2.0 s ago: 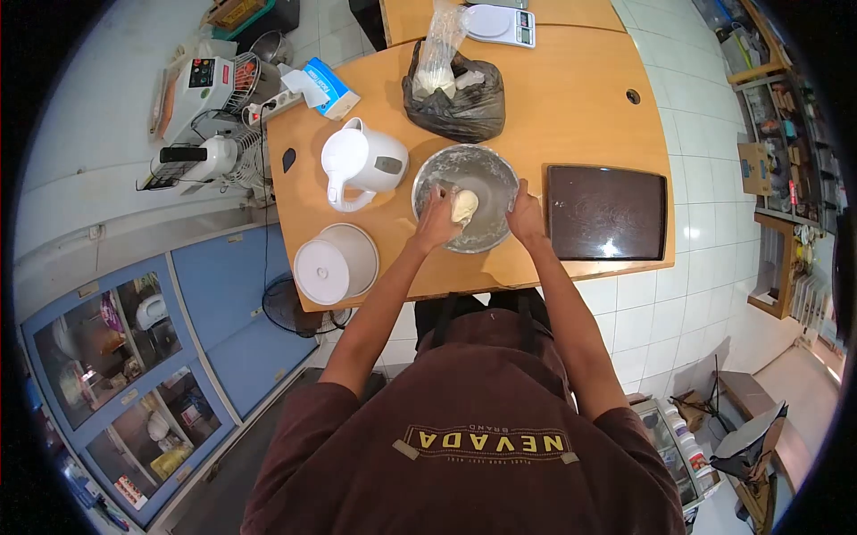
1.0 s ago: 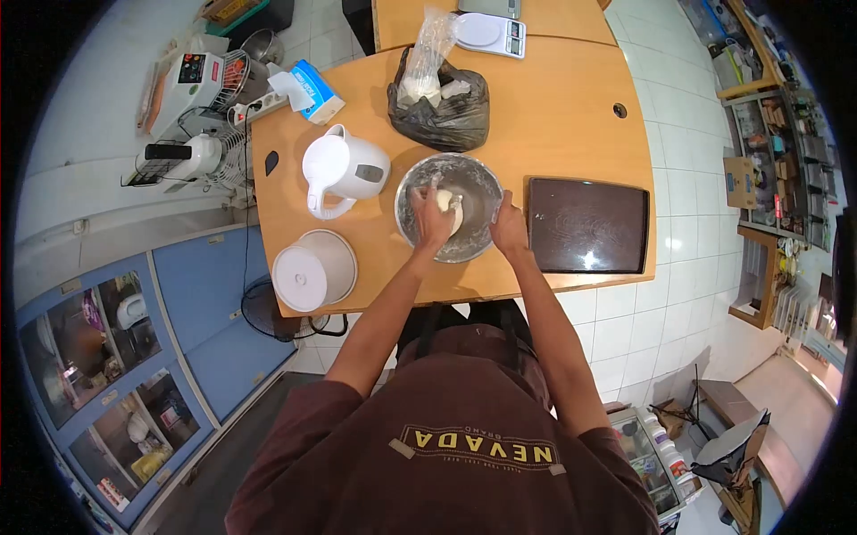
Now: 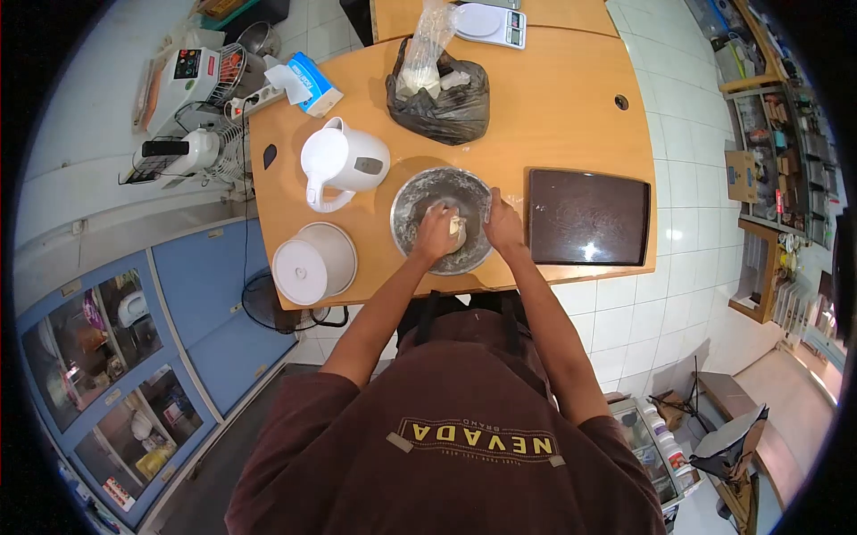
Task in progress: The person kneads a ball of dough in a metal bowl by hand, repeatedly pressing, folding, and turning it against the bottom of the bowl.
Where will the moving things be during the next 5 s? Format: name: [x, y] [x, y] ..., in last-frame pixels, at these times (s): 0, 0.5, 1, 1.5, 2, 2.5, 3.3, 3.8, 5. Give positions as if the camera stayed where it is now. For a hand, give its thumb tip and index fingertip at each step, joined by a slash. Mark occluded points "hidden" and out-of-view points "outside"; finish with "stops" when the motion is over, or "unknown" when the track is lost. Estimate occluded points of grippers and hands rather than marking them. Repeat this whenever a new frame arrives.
ball of dough: [453, 231] [453, 219] [454, 221] [452, 211] [449, 196] [453, 216] [452, 207] [452, 239] [443, 233]
metal mixing bowl: [443, 221] [444, 218] [449, 203] [448, 203] [450, 202] [446, 204] [448, 207] [445, 231] [443, 230]
left hand: [456, 232]/[453, 206] [459, 209]/[449, 188] [461, 234]/[451, 200] [471, 217]/[465, 197] [457, 191]/[448, 170] [467, 224]/[468, 206] [451, 188]/[441, 186] [464, 243]/[465, 214] [451, 244]/[441, 213]

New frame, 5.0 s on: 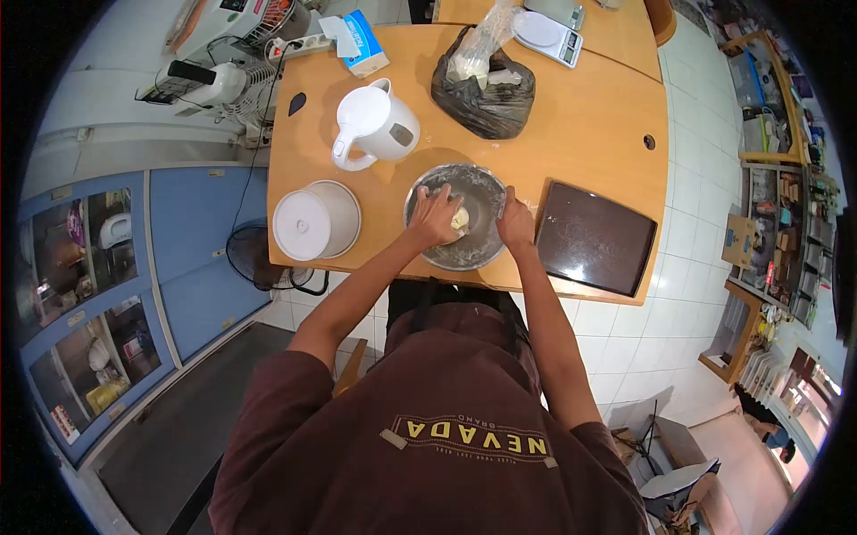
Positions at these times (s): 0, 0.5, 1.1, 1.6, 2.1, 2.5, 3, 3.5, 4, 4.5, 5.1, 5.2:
ball of dough: [457, 219] [450, 223] [450, 228] [448, 210] [445, 211] [453, 202] [447, 223] [451, 223] [450, 217] [452, 205] [460, 235] [456, 228]
left hand: [463, 232]/[459, 200] [458, 222]/[464, 206] [454, 235]/[460, 204] [446, 218]/[442, 188] [475, 216]/[470, 192] [462, 217]/[459, 185] [447, 235]/[441, 199] [467, 239]/[464, 208] [481, 225]/[474, 202] [464, 212]/[448, 187] [470, 247]/[474, 226] [471, 240]/[472, 221]

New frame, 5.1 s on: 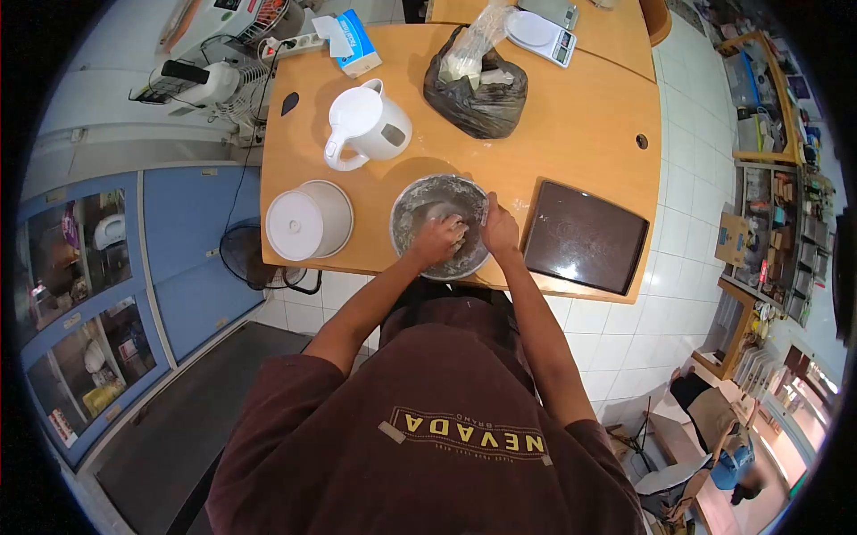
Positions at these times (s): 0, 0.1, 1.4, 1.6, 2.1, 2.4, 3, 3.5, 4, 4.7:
ball of dough: [451, 234] [448, 228] [448, 210] [447, 205] [448, 205] [449, 224] [442, 216] [449, 202] [441, 218] [434, 213]
metal mixing bowl: [442, 227] [441, 228] [450, 204] [451, 206] [453, 199] [448, 208] [444, 211] [446, 209] [439, 215] [437, 215]
left hand: [462, 246]/[465, 225] [463, 239]/[464, 220] [470, 216]/[467, 196] [477, 205]/[467, 184] [462, 203]/[456, 190] [463, 222]/[462, 207] [468, 213]/[460, 204] [453, 176]/[446, 178] [454, 218]/[438, 196] [464, 201]/[452, 190]

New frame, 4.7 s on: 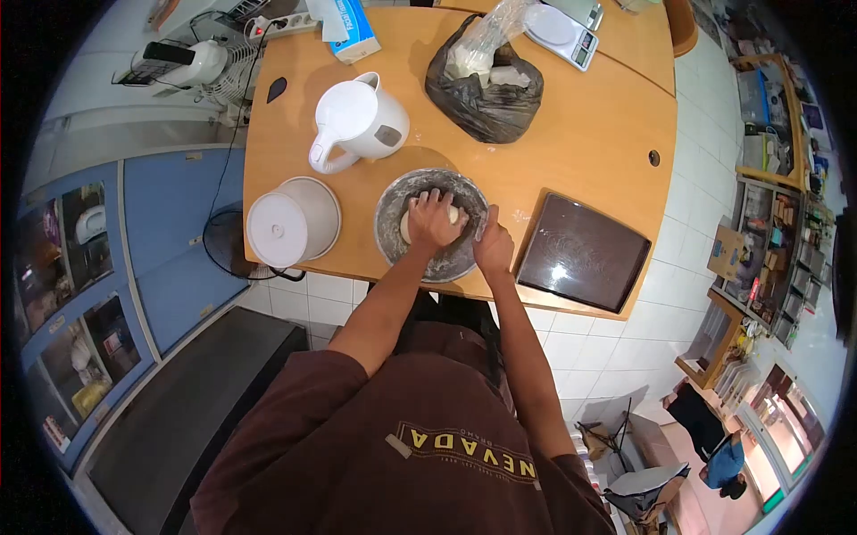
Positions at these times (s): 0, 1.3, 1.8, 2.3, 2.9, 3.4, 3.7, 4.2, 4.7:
ball of dough: [428, 222] [451, 220] [445, 209] [441, 231] [433, 229] [446, 208] [451, 219] [444, 231] [439, 215]
left hand: [462, 212]/[449, 197] [468, 219]/[455, 201] [464, 187]/[454, 183] [447, 243]/[441, 205] [464, 240]/[459, 217] [452, 178]/[444, 176] [453, 226]/[450, 200] [456, 244]/[441, 213] [461, 215]/[446, 199]

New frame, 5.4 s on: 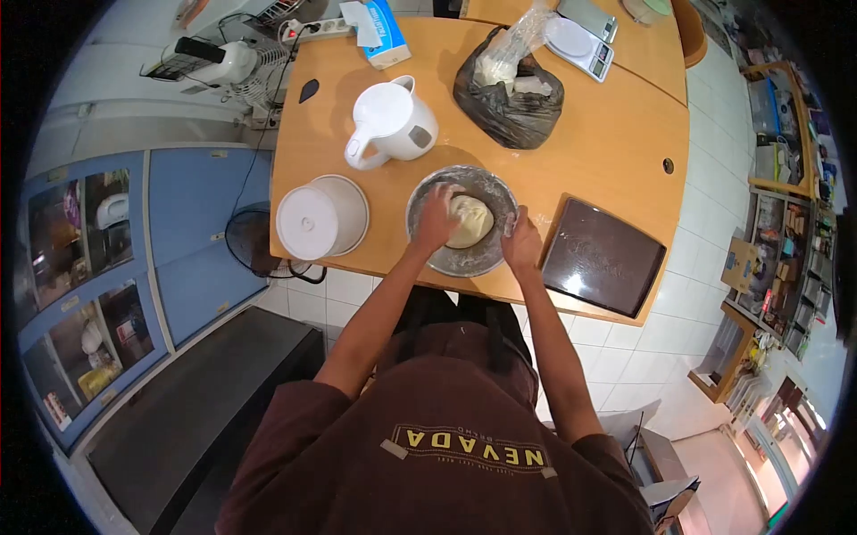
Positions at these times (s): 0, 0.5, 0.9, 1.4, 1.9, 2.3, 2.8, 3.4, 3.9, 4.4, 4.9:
ball of dough: [467, 221] [457, 222] [448, 233] [451, 223] [455, 219] [450, 231] [449, 227] [452, 223] [458, 241] [461, 241] [453, 235]
left hand: [461, 212]/[456, 187] [422, 227]/[410, 198] [420, 230]/[412, 201] [418, 230]/[414, 204] [420, 232]/[409, 206] [420, 231]/[414, 205] stops
right hand: [507, 227]/[520, 209] [464, 223]/[484, 199] [451, 230]/[470, 217] [452, 216]/[462, 206] [467, 196]/[476, 198] [462, 207]/[470, 204] [441, 209]/[449, 201] [457, 197]/[469, 193] [439, 230]/[450, 206] [442, 229]/[453, 219] [442, 227]/[454, 207]

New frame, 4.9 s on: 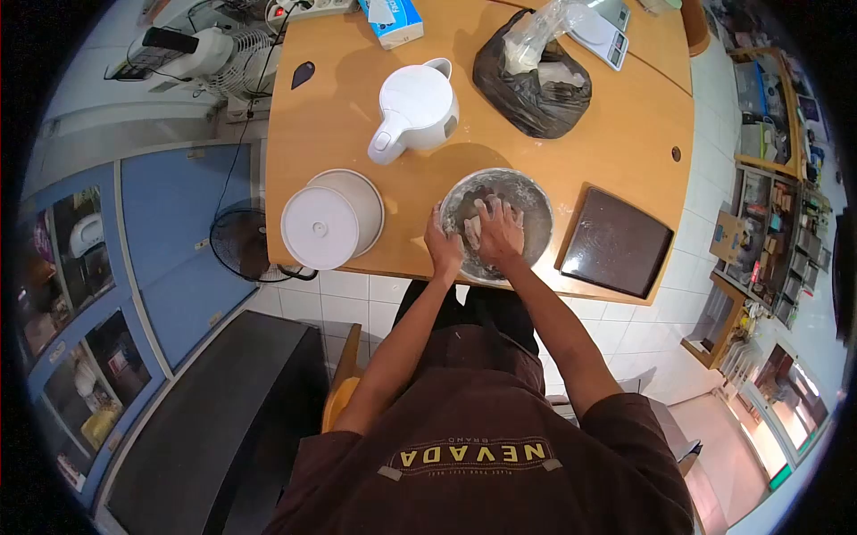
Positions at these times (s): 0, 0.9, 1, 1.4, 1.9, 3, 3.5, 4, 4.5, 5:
ball of dough: [482, 231] [490, 232] [491, 233] [486, 234] [485, 225] [491, 229] [492, 213] [498, 204] stops
metal mixing bowl: [495, 225] [495, 222] [496, 222] [498, 222] [497, 223] [499, 215] [500, 215] [503, 212] stops
right hand: [470, 223]/[481, 201] [487, 232]/[490, 210] [479, 230]/[486, 210] [474, 230]/[480, 217] [476, 208]/[481, 198] [495, 235]/[505, 210] [486, 224]/[498, 200] [485, 218]/[494, 201] [486, 215]/[494, 197] [491, 201]/[501, 182]

